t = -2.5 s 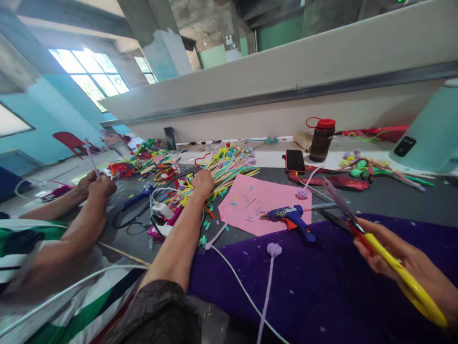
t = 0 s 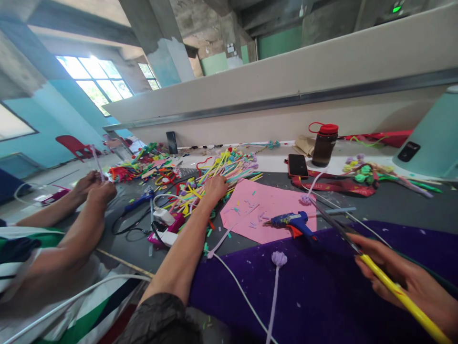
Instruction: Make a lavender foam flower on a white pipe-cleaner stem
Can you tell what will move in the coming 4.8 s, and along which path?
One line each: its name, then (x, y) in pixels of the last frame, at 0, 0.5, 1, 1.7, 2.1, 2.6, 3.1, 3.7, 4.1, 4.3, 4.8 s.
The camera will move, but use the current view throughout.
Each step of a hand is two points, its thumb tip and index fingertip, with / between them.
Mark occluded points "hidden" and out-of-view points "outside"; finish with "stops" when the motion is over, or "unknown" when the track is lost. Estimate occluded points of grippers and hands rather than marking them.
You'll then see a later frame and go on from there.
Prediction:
yellow and red handled scissors: hidden (365, 261) (370, 263) (380, 266) (313, 234) (308, 241) (303, 248) (292, 233) (286, 231) stops
lavender pipe cleaner: hidden hidden hidden (218, 241) (236, 271) (234, 274) (226, 277) (225, 279) (229, 283) stops
left hand: (226, 184)/(227, 184) (226, 173)/(225, 175) (223, 159)/(222, 159) (246, 172)/(256, 162) (261, 216)/(268, 213) (265, 228)/(274, 216) (265, 235)/(273, 217) (264, 231)/(262, 238) (261, 233)/(261, 241) stops

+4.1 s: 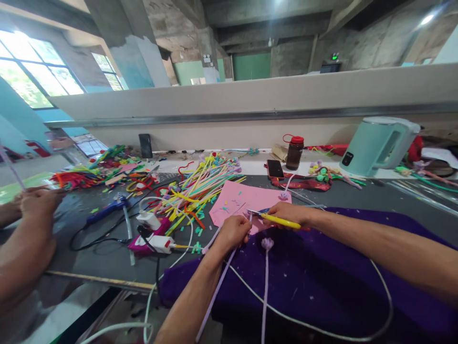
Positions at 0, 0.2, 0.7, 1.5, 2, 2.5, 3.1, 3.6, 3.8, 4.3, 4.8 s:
lavender pipe cleaner: (225, 273) (224, 274) (225, 275) (220, 270) (223, 267) (224, 266) (221, 262) (224, 264) (227, 258) (227, 260) (228, 256)
left hand: (251, 225)/(251, 232) (250, 225)/(251, 232) (249, 225)/(249, 233) (254, 216)/(257, 218) (255, 223)/(254, 230) (252, 221)/(250, 228) (253, 217)/(255, 220) (254, 217)/(254, 223) (254, 219)/(251, 229) (254, 220)/(251, 230) (252, 213)/(255, 217)
right hand: (265, 222)/(270, 230) (265, 221)/(270, 230) (270, 219)/(271, 223) (268, 229)/(271, 228) (269, 227)/(269, 227) (269, 219)/(271, 218) (272, 229)/(272, 227) (268, 229)/(269, 230) (269, 225)/(268, 225) (269, 223)/(269, 221) (269, 228)/(272, 228)

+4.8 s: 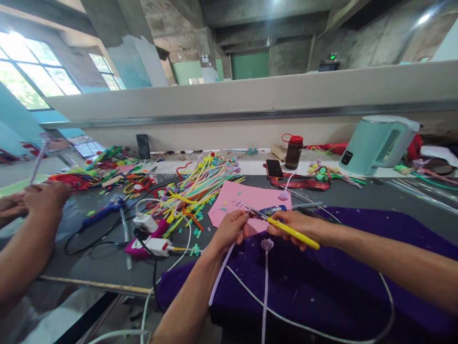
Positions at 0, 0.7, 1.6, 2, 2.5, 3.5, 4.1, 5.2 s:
lavender pipe cleaner: (227, 258) (231, 254) (231, 251) (232, 253) (231, 256) (235, 249) (232, 257) (235, 241)
left hand: (251, 214)/(255, 218) (254, 220)/(252, 230) (251, 213)/(255, 218) (252, 216)/(255, 221) (254, 224)/(253, 231) (251, 214)/(253, 221) (252, 220)/(253, 229) (249, 213)/(249, 216)
right hand: (269, 229)/(271, 229) (268, 227)/(267, 228) (271, 231)/(271, 230) (263, 229)/(265, 229) (267, 228)/(266, 229) (262, 227)/(264, 229) (271, 231)/(269, 230) (266, 239)/(265, 230)

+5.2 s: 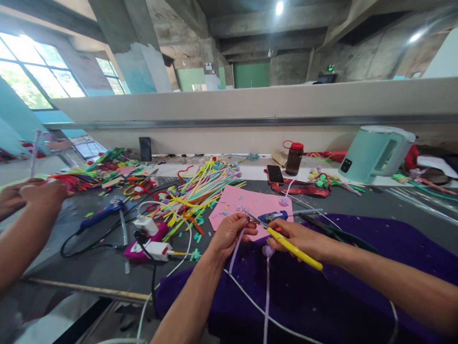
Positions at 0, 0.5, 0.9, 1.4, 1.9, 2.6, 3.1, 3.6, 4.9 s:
yellow and red handled scissors: (278, 237) (275, 233) (275, 234) (288, 223) (274, 236) (281, 228) (279, 235) stops
lavender pipe cleaner: (237, 246) (244, 245) (244, 249) (247, 238) (247, 243) (250, 238) (249, 239) (252, 237) (253, 225)
left hand: (251, 218)/(251, 221) (254, 221)/(253, 227) (256, 231)/(255, 237) (253, 222)/(253, 227) (255, 225)/(256, 230) (256, 226)/(257, 234) (255, 222)/(254, 230) (258, 229)/(256, 240) (258, 228)/(256, 237)
right hand: (269, 244)/(268, 236) (266, 237)/(266, 237) (272, 242)/(267, 238) (279, 230)/(278, 230) (268, 241)/(266, 238) (275, 233)/(274, 234) (270, 242)/(271, 240) (273, 237)/(272, 235) (273, 237)/(272, 237)

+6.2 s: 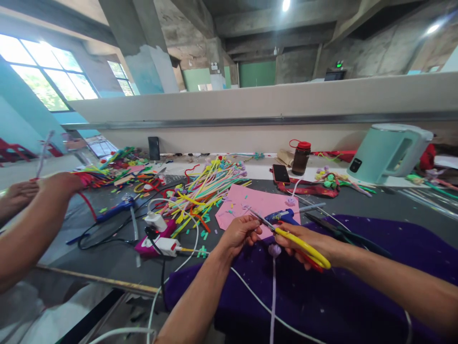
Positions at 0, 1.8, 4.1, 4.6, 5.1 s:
yellow and red handled scissors: (285, 234) (281, 236) (404, 242) stops
lavender flower on pipe-cleaner stem: (274, 289) (274, 289) (273, 268) (280, 246) (280, 231)
left hand: (261, 223)/(260, 227) (260, 224)/(260, 228) (270, 226)/(272, 238) (276, 209)/(276, 215) (269, 207)/(270, 212)

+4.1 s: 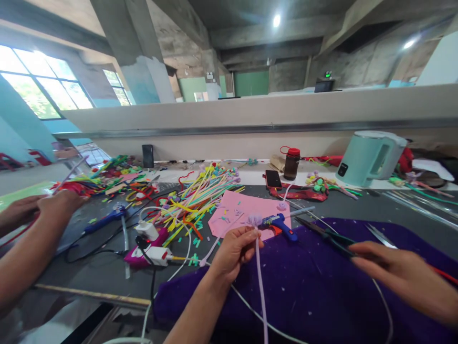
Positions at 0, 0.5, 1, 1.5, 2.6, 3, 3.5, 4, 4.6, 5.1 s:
lavender flower on pipe-cleaner stem: (260, 272) (267, 251) (270, 236) (270, 240) (254, 231) (248, 226) (251, 240) (269, 244) (272, 244) (266, 243)
left hand: (259, 232)/(261, 244) (265, 215)/(266, 221) (260, 213)/(262, 218) (261, 215)/(263, 221) (260, 231)/(264, 235) (254, 226)/(259, 228) (251, 213)/(256, 219) (261, 217)/(262, 221) stops

